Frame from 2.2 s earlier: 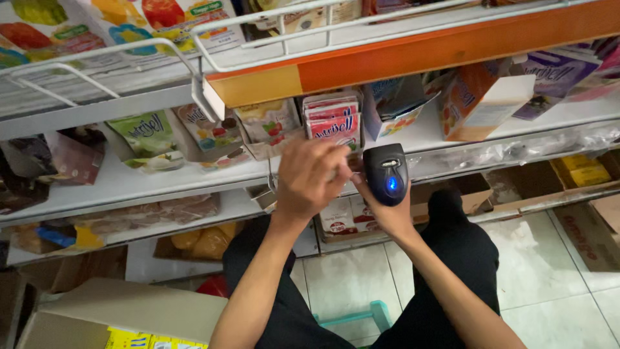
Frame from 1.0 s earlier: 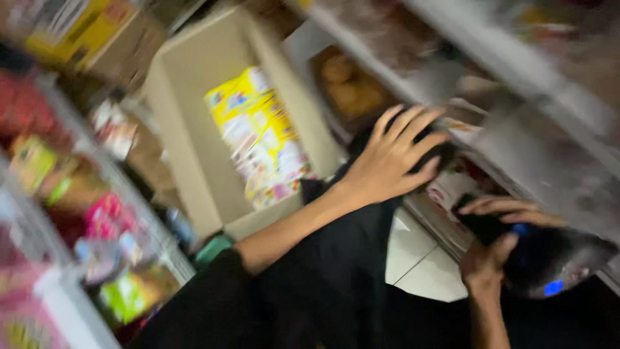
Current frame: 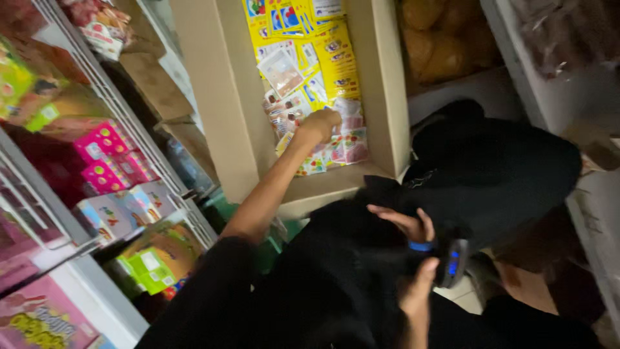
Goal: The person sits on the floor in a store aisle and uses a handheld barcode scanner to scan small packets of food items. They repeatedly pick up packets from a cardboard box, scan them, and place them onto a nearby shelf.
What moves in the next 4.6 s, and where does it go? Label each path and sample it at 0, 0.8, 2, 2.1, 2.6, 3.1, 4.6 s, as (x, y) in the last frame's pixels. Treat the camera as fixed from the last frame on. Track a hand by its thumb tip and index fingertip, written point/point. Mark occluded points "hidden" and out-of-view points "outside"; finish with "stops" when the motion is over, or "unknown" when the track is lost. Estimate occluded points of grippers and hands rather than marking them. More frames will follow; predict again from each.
black handheld barcode scanner: (448, 260) hidden (608, 324) (602, 322) outside outside outside
pink Nutrijell packet: (347, 114) (550, 215) (606, 273) (611, 277) (543, 295) (581, 301) outside
left hand: (327, 137)/(331, 133) (584, 213)/outside outside/(606, 267) outside/(609, 270) (561, 300)/(554, 285) (590, 320)/(569, 300) outside
right hand: (438, 261)/(416, 198) (559, 256)/(544, 229) (582, 310)/(580, 309) (577, 311)/(571, 312) (578, 328)/(592, 332) outside outside

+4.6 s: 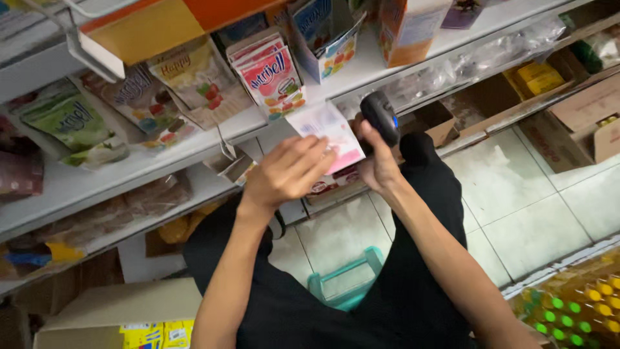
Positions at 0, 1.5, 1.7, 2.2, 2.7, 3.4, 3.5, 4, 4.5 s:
black handheld barcode scanner: (380, 117) (378, 129) (357, 130) (285, 263) outside (281, 326) (289, 318) (284, 322) (278, 297)
pink Nutrijell packet: (326, 136) (281, 74) (273, 76) hidden hidden hidden hidden hidden hidden
pink Nutrijell packet: hidden hidden hidden hidden (210, 322) (221, 298) (220, 302) (232, 307) (212, 323)
left hand: (319, 162)/(331, 150) (308, 109)/(302, 92) (304, 107)/(293, 88) (236, 283)/(204, 267) (218, 332)/(205, 329) (231, 311)/(218, 302) (231, 306)/(207, 304) (231, 309)/(218, 306) (199, 337)/(196, 336)
right hand: (361, 130)/(360, 134) (361, 137)/(350, 142) (341, 143)/(335, 146) (279, 304)/(286, 285) outside outside/(290, 345) (304, 340)/(297, 335) (300, 345)/(293, 340) (283, 335)/(281, 316)

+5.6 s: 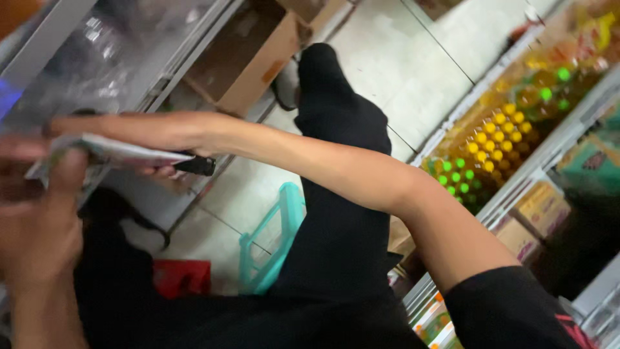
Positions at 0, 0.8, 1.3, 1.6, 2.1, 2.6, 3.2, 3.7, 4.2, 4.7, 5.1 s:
black handheld barcode scanner: (189, 165) (119, 113) (112, 107) (132, 115) (135, 151) (139, 149) (113, 115) (121, 139) (96, 142) (82, 127) (115, 90)
pink Nutrijell packet: (114, 153) (154, 163) (126, 164) (76, 174) (64, 170) (65, 172) (43, 206) (80, 215) (91, 211) (104, 211) (53, 202)
left hand: (83, 159)/(57, 164) (107, 199)/(124, 176) (91, 195)/(30, 129) (68, 181)/(13, 120) (59, 174)/(24, 125) (53, 178)/(29, 132) (46, 214)/(11, 149) (73, 228)/(62, 198) (36, 230)/(17, 211) (123, 220)/(46, 176) (46, 211)/outside
right hand: (88, 127)/(88, 147) (171, 148)/(166, 129) (156, 148)/(158, 129) (153, 143)/(162, 120) (161, 180)/(188, 151) (164, 179)/(168, 142) (150, 158)/(154, 132) (150, 177)/(155, 151) (127, 195)/(126, 167) (117, 174)/(115, 160) (122, 113)/(117, 113)

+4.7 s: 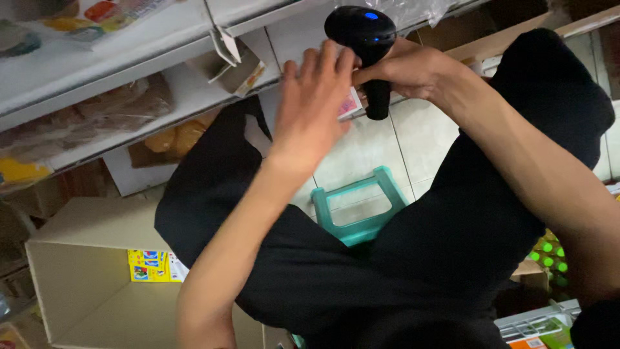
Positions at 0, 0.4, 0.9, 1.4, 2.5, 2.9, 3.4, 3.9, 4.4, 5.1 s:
black handheld barcode scanner: (361, 31) (392, 17) (386, 14) (374, 23) (376, 22) (375, 26) (395, 29) (389, 42) (377, 103) (307, 266)
pink Nutrijell packet: (349, 103) (368, 71) outside outside outside outside outside outside outside outside
left hand: (345, 119)/(349, 51) (340, 76)/(369, 32) outside outside outside outside outside outside (253, 23)/outside (221, 287)/(199, 282)
right hand: (351, 81)/(355, 70) (382, 37)/(370, 36) (368, 41)/(353, 39) (359, 50)/(356, 45) (360, 65)/(354, 60) (363, 74)/(363, 63) (379, 74)/(367, 57) (376, 81)/(368, 67) (366, 141)/(363, 120) (298, 290)/(314, 289)

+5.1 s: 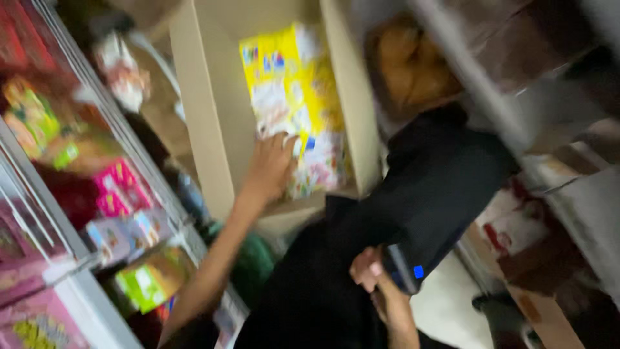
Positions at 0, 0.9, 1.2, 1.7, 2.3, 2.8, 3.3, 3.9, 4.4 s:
black handheld barcode scanner: (402, 269) (402, 264) (403, 283) (439, 348) (497, 309) (498, 332) (502, 338) (497, 336) (498, 345)
pink Nutrijell packet: hidden (325, 152) (330, 146) outside (459, 281) (467, 301) (465, 306) (461, 309) (461, 321)
left hand: (295, 162)/(297, 138) (323, 151)/(318, 144) (321, 146)/(322, 133) outside (462, 285)/(467, 267) (468, 313)/(476, 290) (469, 311)/(468, 302) (473, 317)/(468, 313) (465, 333)/(495, 329)
right hand: (372, 265)/(372, 278) (378, 257)/(374, 262) (372, 267)/(369, 270) (405, 323)/(439, 316) (474, 294)/(470, 293) (481, 317)/(481, 309) (486, 324)/(483, 309) (472, 323)/(469, 309) (483, 331)/(485, 319)

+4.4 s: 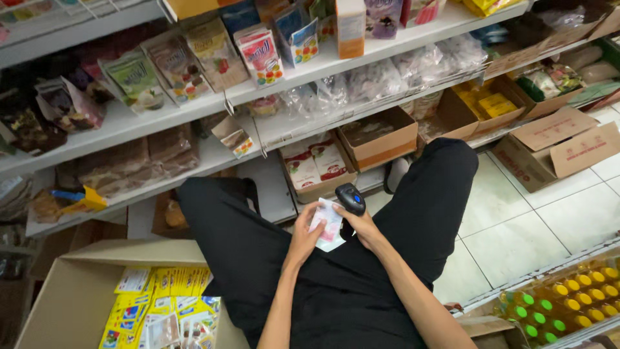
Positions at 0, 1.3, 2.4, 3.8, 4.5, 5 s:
black handheld barcode scanner: (350, 200) (331, 204) (367, 231) (321, 91) (341, 141) (342, 190)
pink Nutrijell packet: (326, 221) (305, 217) (273, 250) (266, 99) (261, 83) (259, 87)
left hand: (326, 221)/(322, 203) (300, 218)/(290, 207) (280, 271)/(276, 269) (221, 88)/(224, 69) (236, 59)/(238, 43) (250, 122)/(236, 100)
right hand: (336, 208)/(337, 204) (313, 219)/(318, 214) (343, 248)/(345, 245) (292, 105)/(292, 104) (320, 153)/(323, 155) (323, 202)/(330, 204)

